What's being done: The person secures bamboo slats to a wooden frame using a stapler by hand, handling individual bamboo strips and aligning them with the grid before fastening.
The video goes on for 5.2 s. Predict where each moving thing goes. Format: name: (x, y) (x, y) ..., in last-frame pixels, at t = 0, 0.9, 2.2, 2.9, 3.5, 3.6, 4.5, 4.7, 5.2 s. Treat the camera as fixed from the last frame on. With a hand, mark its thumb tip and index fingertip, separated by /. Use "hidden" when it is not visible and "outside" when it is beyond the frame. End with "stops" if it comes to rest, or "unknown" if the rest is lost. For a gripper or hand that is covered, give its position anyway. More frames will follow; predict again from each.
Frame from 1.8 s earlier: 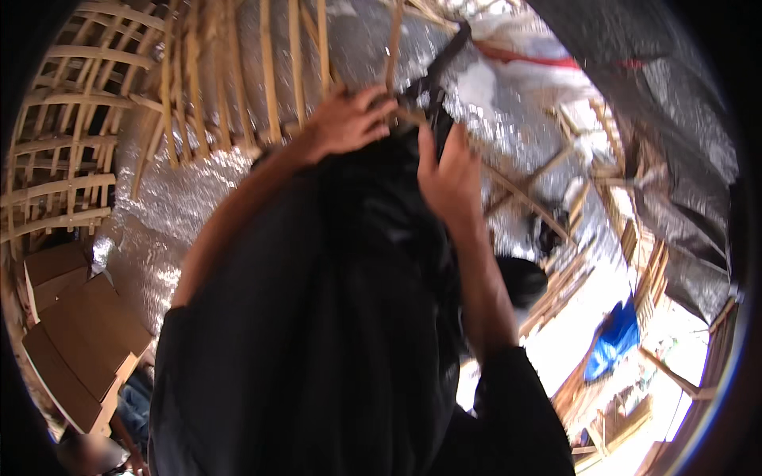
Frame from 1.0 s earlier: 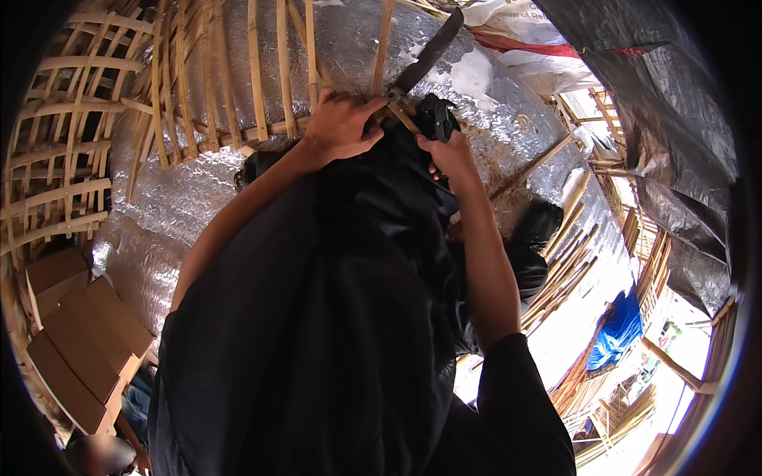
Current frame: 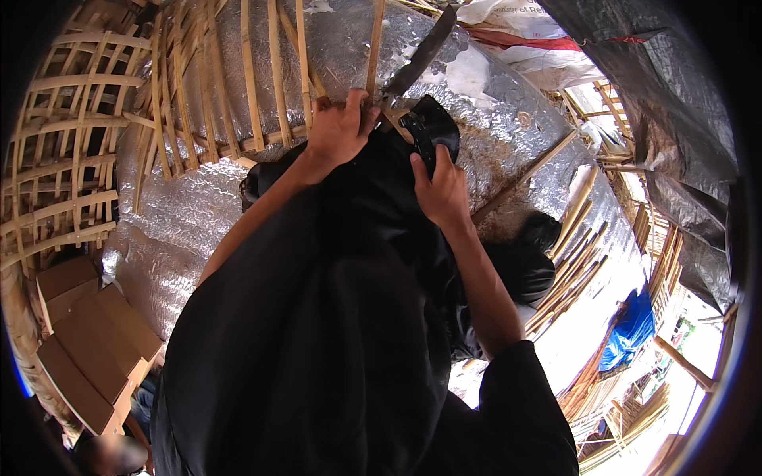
black hand stapler: (421, 142) (477, 144) (456, 107) (476, 134) (489, 105) (509, 153) (456, 127) (478, 91) (353, 153)
left hand: (374, 115)/(363, 94) (396, 105)/(358, 109) (395, 75)/(358, 90) (391, 95)/(358, 106) (395, 91)/(359, 107) (396, 91)/(358, 106) (397, 94)/(366, 105) (393, 71)/(359, 85) (329, 105)/(307, 117)
right hand: (420, 154)/(434, 149) (436, 144)/(455, 140) (451, 133)/(466, 125) (457, 141)/(477, 137) (472, 149)/(494, 130) (489, 142)/(512, 125) (454, 133)/(470, 128) (456, 94)/(477, 90) (378, 172)/(371, 145)

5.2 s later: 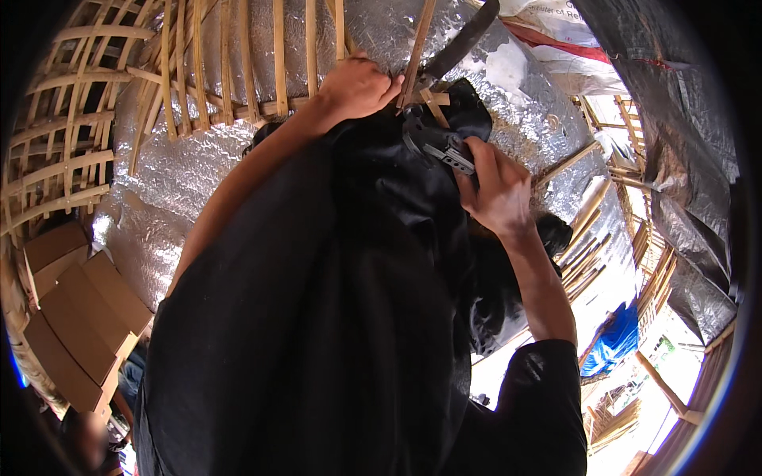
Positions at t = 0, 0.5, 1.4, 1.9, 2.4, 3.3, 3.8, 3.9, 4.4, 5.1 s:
black hand stapler: (442, 145) (485, 182) (504, 114) (503, 118) (484, 107) (505, 87) (507, 116) (499, 117) (464, 120) (488, 96)
left hand: (401, 81)/(369, 90) (428, 85)/(395, 92) (470, 103)/(477, 84) (463, 98)/(468, 90) (450, 97)/(455, 91) (447, 83)/(453, 75) (467, 98)/(471, 91) (464, 97)/(467, 90) (447, 95)/(449, 88) (431, 97)/(437, 90)
right hand: (463, 172)/(468, 142) (493, 170)/(506, 149) (499, 134)/(517, 130) (498, 136)/(515, 135) (482, 140)/(499, 115) (511, 93)/(510, 92) (501, 131)/(503, 127) (497, 127)/(498, 126) (460, 122)/(484, 112) (480, 97)/(489, 119)

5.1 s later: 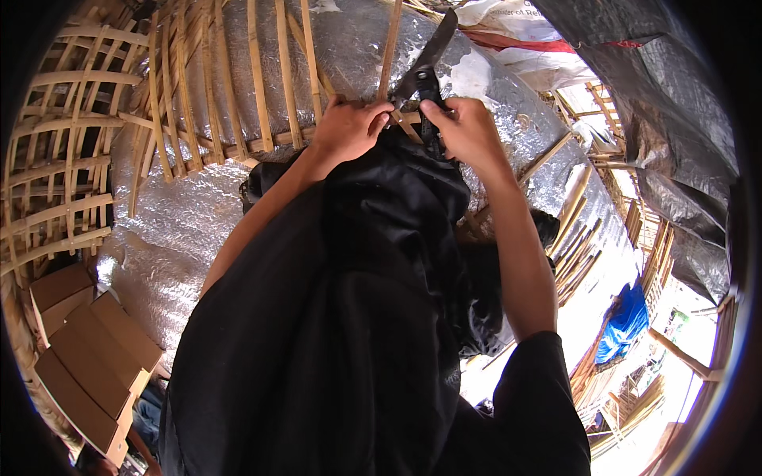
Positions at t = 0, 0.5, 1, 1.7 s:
black hand stapler: (430, 107) (415, 96) (410, 108) hidden
left hand: (385, 116)/(390, 109) (386, 119)/(402, 109) (379, 120)/(392, 109) (418, 114)/(402, 82)
right hand: (422, 109)/(436, 126) (409, 105)/(427, 90) (399, 120)/(414, 102) (437, 137)/(436, 121)

